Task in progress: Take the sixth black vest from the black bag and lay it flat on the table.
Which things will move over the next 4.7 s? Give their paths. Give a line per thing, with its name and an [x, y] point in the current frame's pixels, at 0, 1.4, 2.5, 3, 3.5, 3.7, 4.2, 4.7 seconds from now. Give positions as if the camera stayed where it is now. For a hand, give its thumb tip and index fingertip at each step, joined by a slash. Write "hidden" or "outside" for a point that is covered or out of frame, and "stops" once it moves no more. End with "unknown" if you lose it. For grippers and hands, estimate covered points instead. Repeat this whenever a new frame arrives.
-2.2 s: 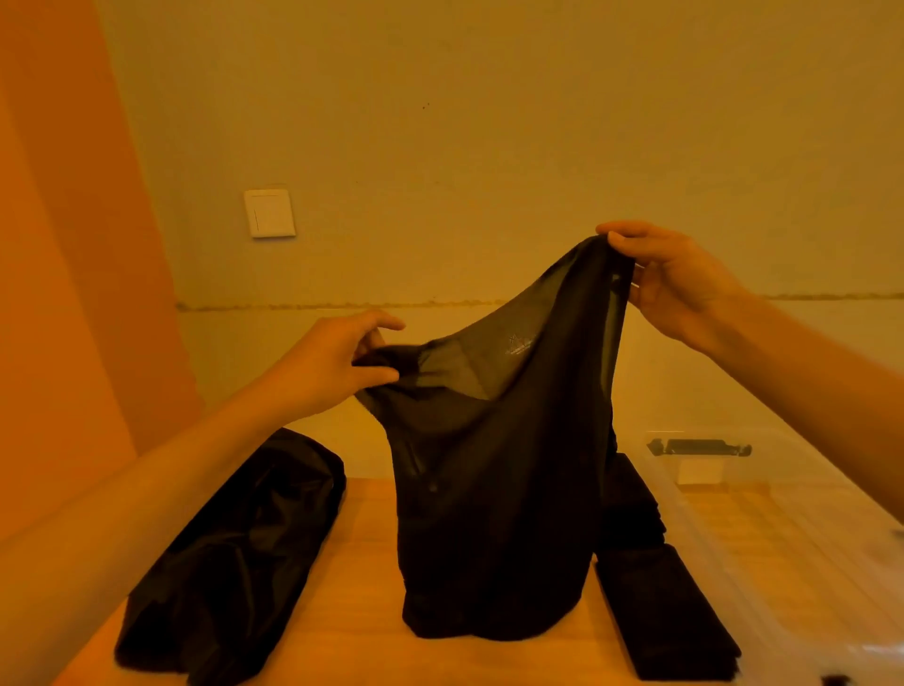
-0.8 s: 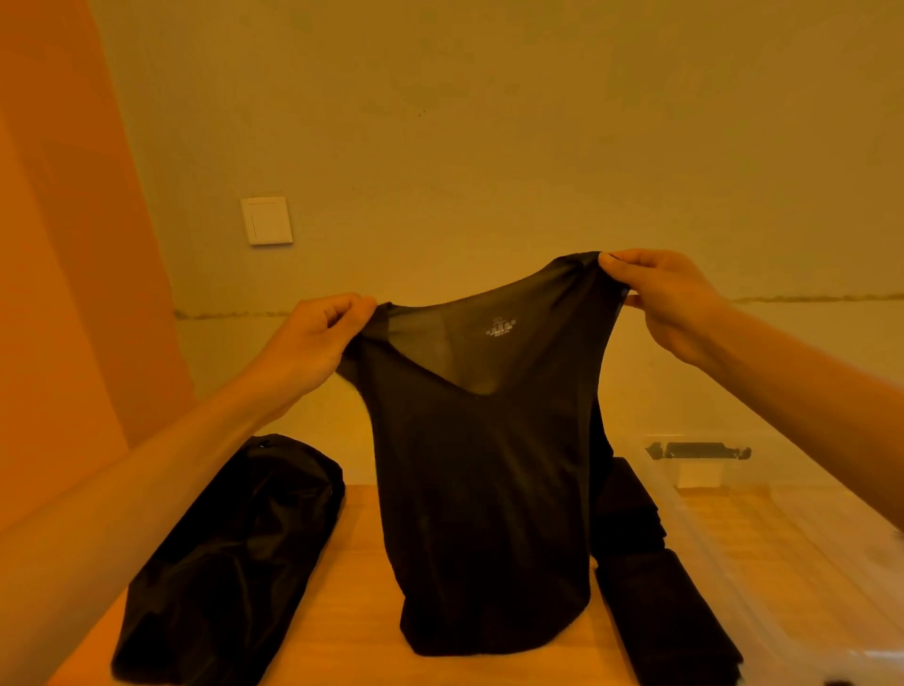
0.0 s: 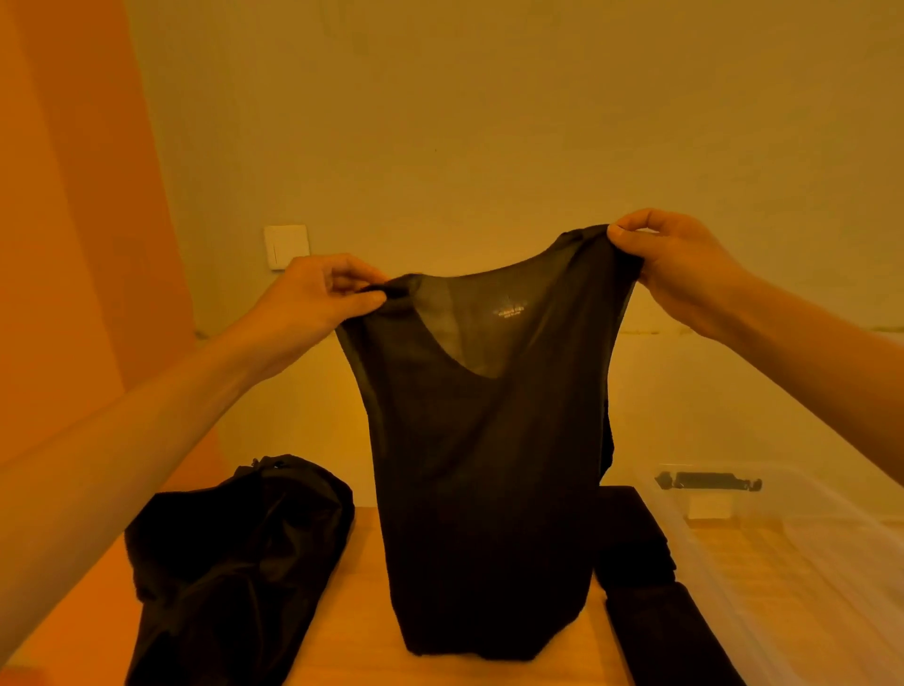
black V-neck vest: [487, 467] [489, 362] [465, 392] [484, 478] [450, 556] [470, 589] [478, 660] [463, 644]
left hand: [384, 296]/[392, 283] [341, 1]/[341, 43] [315, 22]/[315, 59] outside/[237, 5] [323, 186]/[295, 224] [387, 335]/[358, 362] [430, 462]/[401, 478] [417, 453]/[391, 470]
right hand: [609, 231]/[605, 235] outside [636, 10]/[621, 36] outside [599, 154]/[590, 174] [552, 328]/[549, 339] [541, 469]/[544, 474] [524, 467]/[533, 472]

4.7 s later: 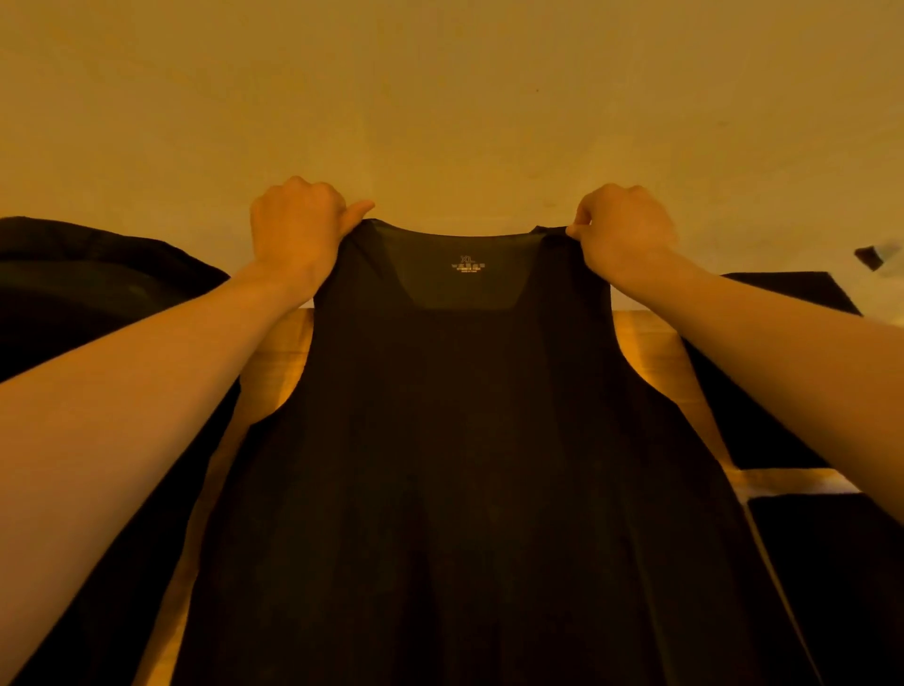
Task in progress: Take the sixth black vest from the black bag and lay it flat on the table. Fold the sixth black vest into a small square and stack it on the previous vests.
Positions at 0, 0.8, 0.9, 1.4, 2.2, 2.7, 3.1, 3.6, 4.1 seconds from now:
black V-neck vest: [466, 495] [471, 536] [471, 543] [470, 624] outside outside outside outside outside
left hand: [370, 200]/[321, 238] [450, 362]/[409, 308] [446, 452]/[398, 369] [394, 675]/[335, 511] outside/[324, 685] outside outside outside unknown
right hand: [575, 225]/[588, 233] [477, 338]/[503, 293] [473, 402]/[503, 331] [568, 581]/[584, 453] outside/[637, 661] outside outside outside outside

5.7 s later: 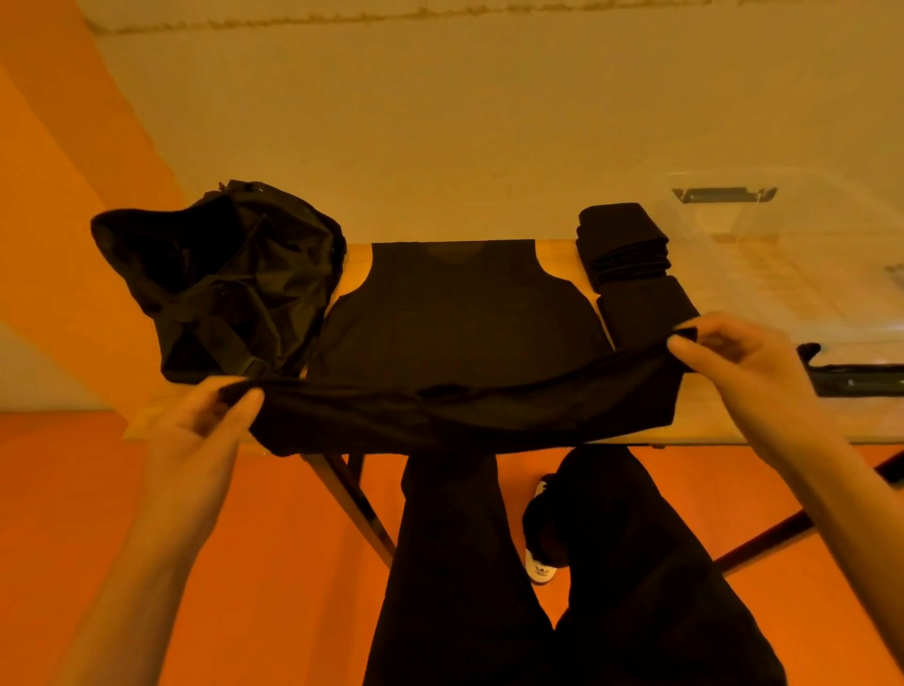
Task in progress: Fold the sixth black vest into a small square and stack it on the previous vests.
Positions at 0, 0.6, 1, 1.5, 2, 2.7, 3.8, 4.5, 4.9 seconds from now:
black V-neck vest: [463, 365] [462, 331] [461, 330] [463, 331] [461, 313] [464, 348] [463, 372] stops
left hand: [260, 380]/[272, 380] [315, 244]/[312, 276] [341, 232]/[337, 234] [347, 229]/[345, 227] [445, 315]/[418, 285] [430, 388]/[398, 350] [359, 302]/[372, 281] [346, 316]/[336, 302] [352, 304]/[351, 297]
right hand: [672, 337]/[661, 340] [594, 240]/[598, 257] [572, 227]/[584, 236] [564, 233]/[578, 230] [486, 314]/[497, 291] [497, 380]/[514, 348] [557, 289]/[536, 266] [566, 299]/[567, 290] [574, 297]/[571, 289]

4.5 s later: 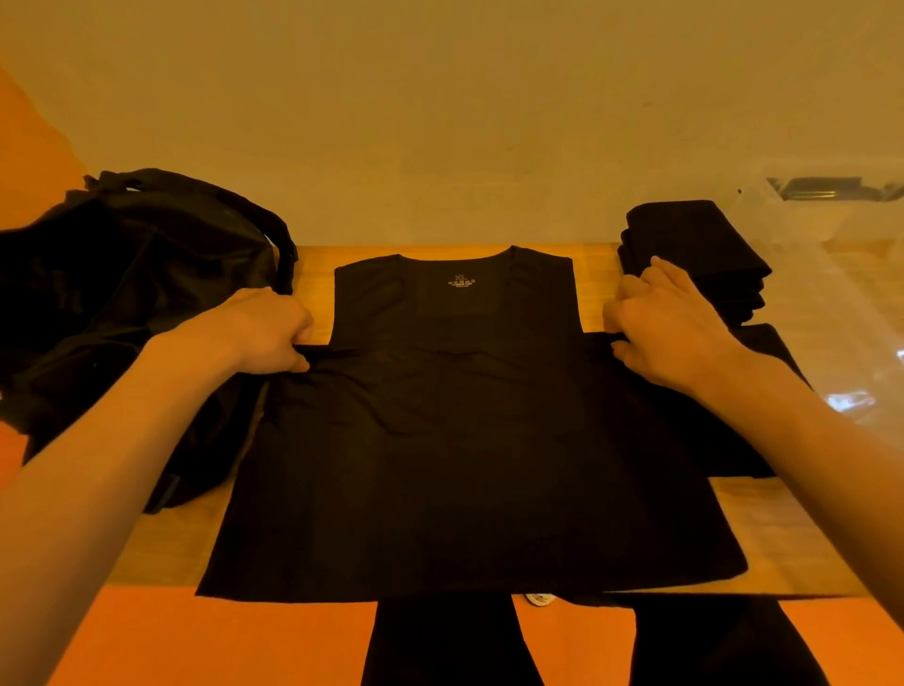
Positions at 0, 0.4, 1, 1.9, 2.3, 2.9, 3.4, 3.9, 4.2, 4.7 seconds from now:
black V-neck vest: [466, 438] [466, 437] [465, 421] [466, 415] [458, 417] [444, 424] [438, 428] [466, 414] [459, 416] [457, 418]
left hand: [307, 363]/[290, 349] [313, 349]/[311, 341] [302, 314]/[291, 308] [392, 359]/[344, 307] [416, 415]/[365, 341] [363, 523]/[314, 444] [399, 503]/[345, 434] [566, 508]/[530, 413] [580, 508]/[529, 412] [648, 535]/[601, 440]
right hand: [609, 342]/[610, 326] [619, 338]/[614, 324] [638, 288]/[644, 288] [525, 336]/[548, 287] [460, 308]/[477, 261] [298, 332]/[295, 289] [371, 308]/[373, 264] [451, 315]/[445, 277] [495, 303]/[505, 257] [535, 329]/[553, 287]

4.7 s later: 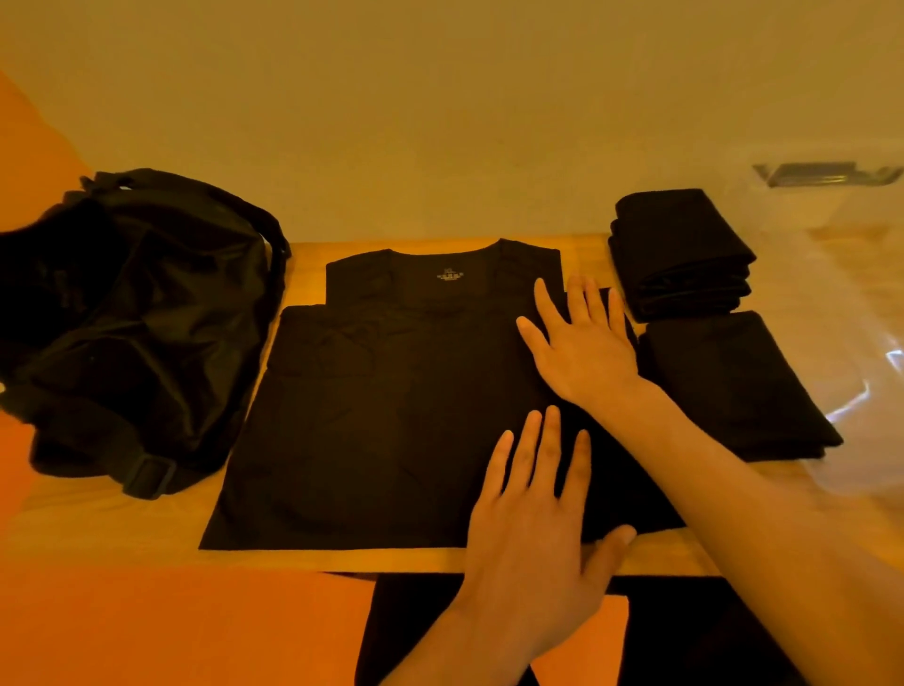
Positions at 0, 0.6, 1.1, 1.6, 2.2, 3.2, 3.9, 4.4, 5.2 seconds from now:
black V-neck vest: [445, 407] [454, 405] [460, 418] [458, 414] [444, 406] [451, 418] [458, 423] stops
left hand: [627, 518]/[585, 427] [389, 405]/[348, 343] [359, 268]/[351, 252] [371, 267]/[367, 253] [353, 270]/[341, 261] [347, 346]/[359, 334] [392, 326]/[367, 276] [384, 335]/[354, 286] [392, 477]/[341, 425]
right hand: [522, 319]/[541, 279] [530, 409]/[550, 342] [509, 247]/[525, 235] [513, 252]/[527, 251] [514, 262]/[525, 255] [532, 334]/[519, 321] [502, 303]/[523, 262] [509, 295]/[526, 257] [292, 310]/[294, 272]

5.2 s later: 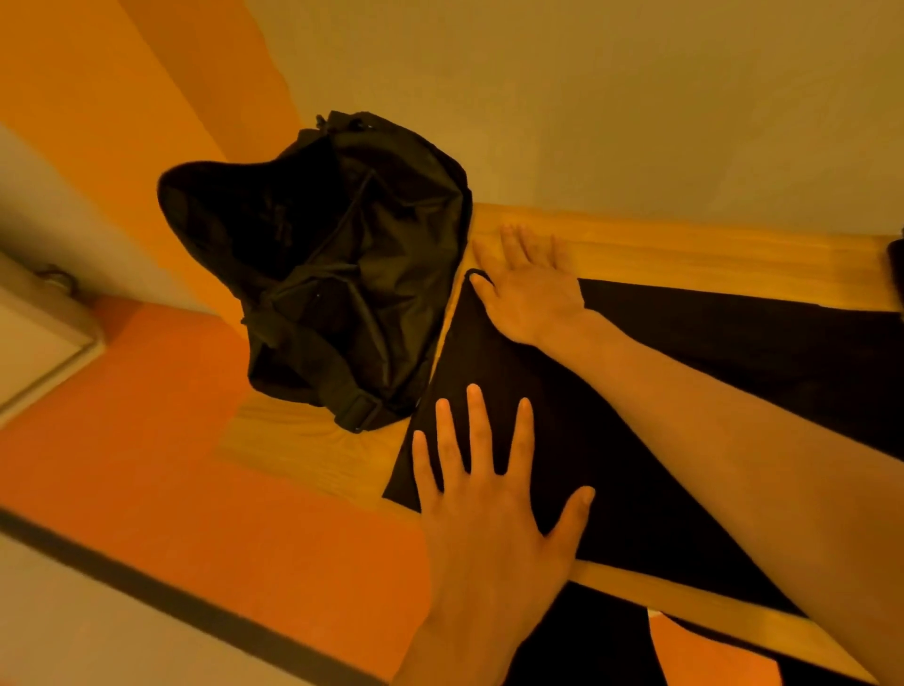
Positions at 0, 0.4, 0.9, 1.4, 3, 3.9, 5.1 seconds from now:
black V-neck vest: [657, 438] [657, 436] [648, 426] [685, 448] [695, 542] [650, 432] [650, 424]
left hand: [582, 482]/[522, 408] [596, 494]/[507, 395] [666, 493]/[596, 381] [540, 555]/[496, 427] [373, 490]/[378, 466] [424, 336]/[427, 327] [611, 441]/[562, 350]
right hand: [476, 275]/[480, 235] [465, 270]/[477, 232] [750, 358]/[788, 308] [865, 566]/[840, 453] outside outside [658, 428]/[677, 357]

